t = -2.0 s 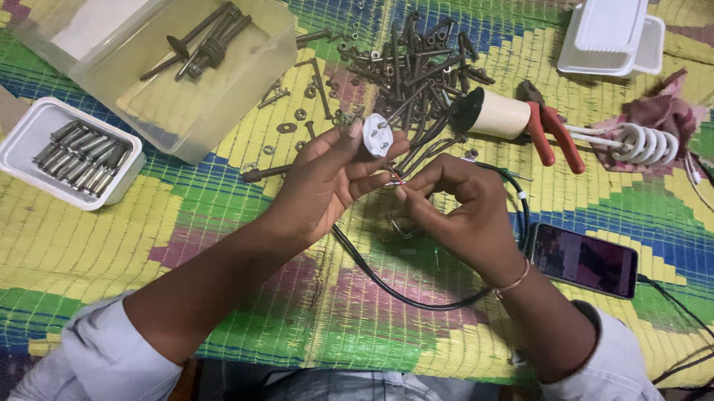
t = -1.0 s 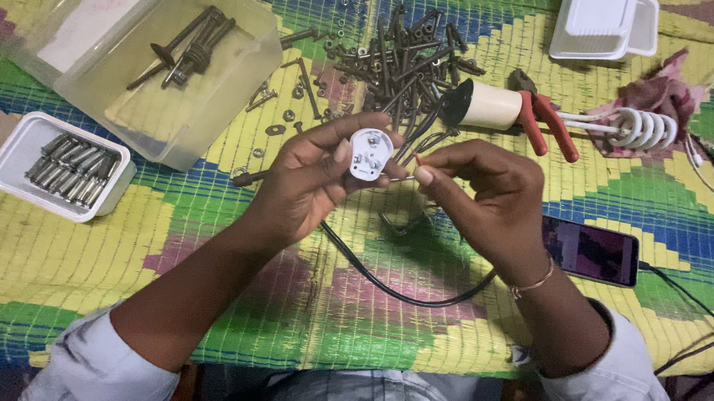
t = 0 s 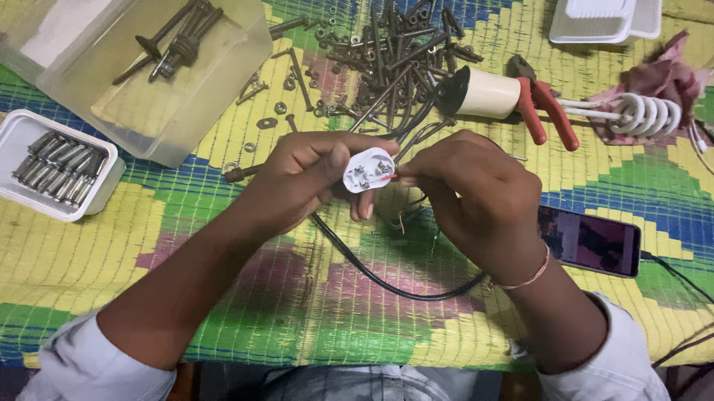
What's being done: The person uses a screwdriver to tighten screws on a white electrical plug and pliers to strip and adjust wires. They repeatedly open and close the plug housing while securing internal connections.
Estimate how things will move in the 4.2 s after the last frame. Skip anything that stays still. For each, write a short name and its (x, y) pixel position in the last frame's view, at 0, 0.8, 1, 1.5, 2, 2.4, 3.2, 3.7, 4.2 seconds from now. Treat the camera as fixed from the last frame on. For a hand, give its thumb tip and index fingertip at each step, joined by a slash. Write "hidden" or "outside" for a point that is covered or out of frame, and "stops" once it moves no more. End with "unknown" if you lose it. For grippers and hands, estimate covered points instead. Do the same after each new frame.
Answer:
left hand: (344, 151)/(390, 152) (340, 150)/(384, 146) (342, 152)/(386, 147) (344, 152)/(387, 148) (344, 156)/(387, 153) (347, 162)/(388, 156) (350, 162)/(389, 155) (358, 167)/(389, 156) (360, 168)/(384, 149)
right hand: (408, 172)/(409, 168) (423, 176)/(407, 173) (422, 179)/(407, 176) (418, 178)/(405, 176) (418, 175)/(407, 174) (411, 174)/(413, 174) (402, 178)/(422, 170) (404, 174)/(420, 159) (396, 175)/(410, 160)

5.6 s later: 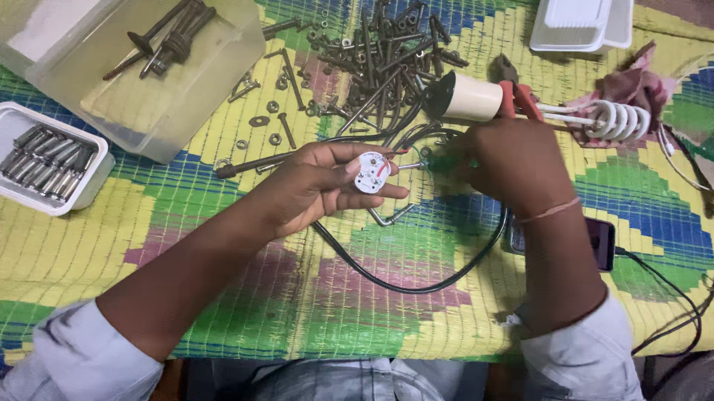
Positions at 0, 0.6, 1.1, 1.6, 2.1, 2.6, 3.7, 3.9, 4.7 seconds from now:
green-handled screwdriver: (437, 163) (500, 186) (481, 149) (483, 145) (482, 146) (481, 143) (452, 154) (453, 159) (459, 181)
left hand: (359, 160)/(387, 155) (355, 164)/(383, 155) (358, 163)/(387, 155) (358, 162)/(388, 158) (356, 161)/(387, 159) (358, 162)/(385, 163) (355, 168)/(375, 166) (355, 171)/(376, 167) (354, 169)/(376, 172)
right hand: (460, 170)/(452, 153) (532, 185)/(526, 168) (522, 108)/(521, 116) (537, 116)/(542, 106) (543, 131)/(552, 104) (543, 123)/(559, 99) (443, 174)/(445, 129) (446, 173)/(446, 135) (419, 202)/(426, 141)

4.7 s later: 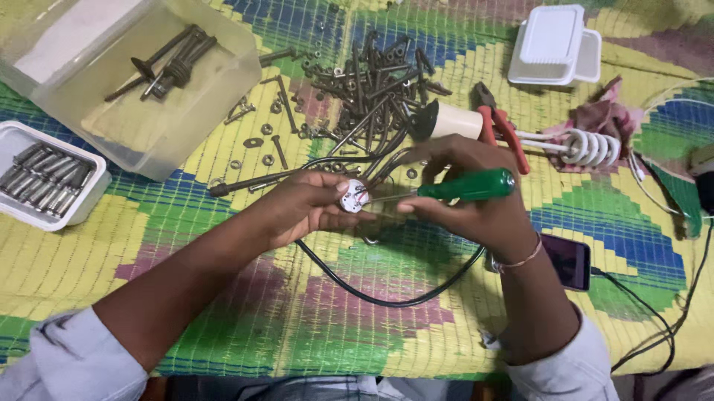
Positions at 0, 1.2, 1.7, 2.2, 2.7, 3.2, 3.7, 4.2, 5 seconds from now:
white electrical plug: (354, 196) (344, 217) (340, 202) (348, 207) (350, 209) (350, 204) (353, 210) (348, 200) (347, 206)
green-handled screwdriver: (437, 192) (501, 168) (467, 176) (441, 204) (436, 197) (432, 191) (435, 191) (450, 174) (423, 182)
left hand: (345, 184)/(365, 188) (352, 200)/(361, 200) (342, 208)/(337, 201) (340, 232)/(351, 177) (352, 220)/(349, 193) (341, 187)/(349, 180) (354, 220)/(365, 201) (339, 203)/(364, 160) (341, 224)/(359, 193)
right hand: (402, 211)/(408, 157) (485, 157)/(477, 155) (443, 165)/(457, 171) (417, 202)/(434, 207) (415, 185)/(430, 191) (416, 178)/(460, 148) (416, 180)/(466, 145) (455, 147)/(504, 128) (410, 168)/(446, 149)

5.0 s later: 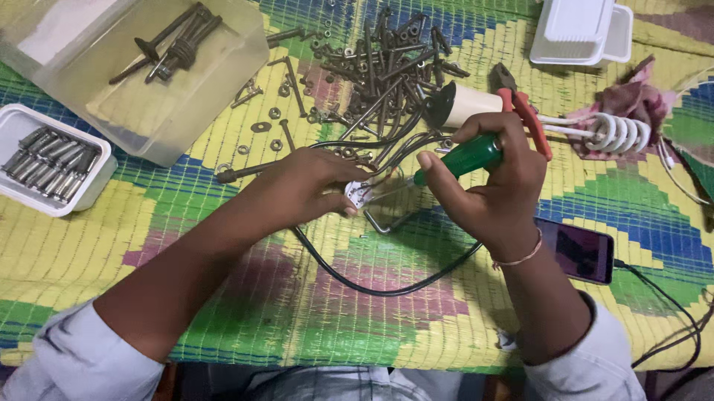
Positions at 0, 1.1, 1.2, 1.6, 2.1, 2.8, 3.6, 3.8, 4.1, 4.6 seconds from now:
right hand: (425, 154)/(467, 134) (416, 157)/(455, 133) (418, 156)/(454, 138) (429, 146)/(467, 131) (432, 146)/(469, 134) (432, 146)/(472, 137) (427, 150)/(464, 132) (449, 167)/(463, 138) (446, 169)/(467, 120) (458, 203)/(456, 172)

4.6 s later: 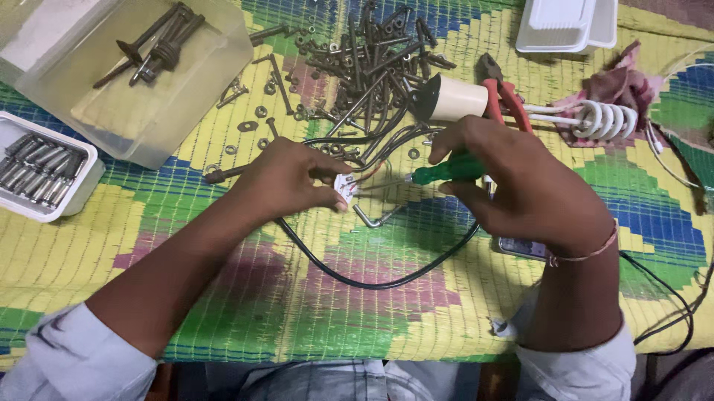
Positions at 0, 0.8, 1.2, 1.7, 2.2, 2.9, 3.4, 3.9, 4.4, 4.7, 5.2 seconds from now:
white electrical plug: (345, 187) (344, 188) (343, 187) (338, 185) (341, 182) (343, 181) (345, 184) (348, 172) (355, 180) (369, 176) (375, 178)
green-handled screwdriver: (430, 174) (436, 177) (434, 188) (434, 197) (440, 180) (440, 200) (429, 198) (468, 167) (435, 199) stops
left hand: (343, 210)/(353, 172) (341, 216)/(349, 175) (344, 211)/(350, 172) (341, 209)/(346, 173) (343, 209)/(346, 171) (343, 207)/(347, 170) (346, 206)/(352, 172) (348, 197)/(359, 144) (357, 206)/(364, 165) (370, 196)/(383, 158) (373, 198)/(388, 160)
right hand: (448, 194)/(444, 162) (449, 189)/(454, 166) (440, 204)/(449, 188) (425, 200)/(434, 217) (438, 199)/(434, 178) (420, 219)/(422, 200) (430, 217)/(419, 191) (454, 170)/(441, 156) (407, 174)/(408, 156) (390, 184)/(390, 162) (407, 191)/(399, 179)

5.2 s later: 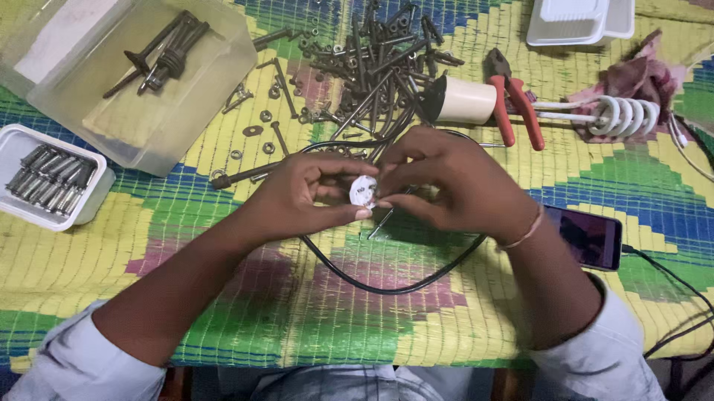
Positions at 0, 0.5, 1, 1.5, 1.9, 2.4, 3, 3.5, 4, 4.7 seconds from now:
white electrical plug: (363, 192) (344, 166) (345, 168) (345, 162) (345, 159) (345, 158) (346, 158) (345, 159) (343, 166) (342, 165)
green-handled screwdriver: (385, 218) (415, 183) (458, 192) (413, 159) (419, 158) (418, 159) (427, 152) (426, 153) (427, 159) (427, 169)
left hand: (359, 214)/(377, 172) (339, 180)/(352, 146) (337, 178)/(348, 145) (339, 179)/(347, 143) (339, 173)/(344, 140) (341, 173)/(344, 140) (343, 176)/(343, 143) (343, 180)/(342, 145) (342, 186)/(340, 152) (341, 187)/(338, 155)
right hand: (394, 206)/(385, 194) (441, 188)/(424, 171) (485, 198)/(475, 173) (436, 163)/(435, 147) (442, 161)/(443, 140) (444, 162)/(442, 144) (450, 152)/(455, 138) (455, 141)/(455, 93) (449, 155)/(450, 89) (443, 159)/(440, 101)

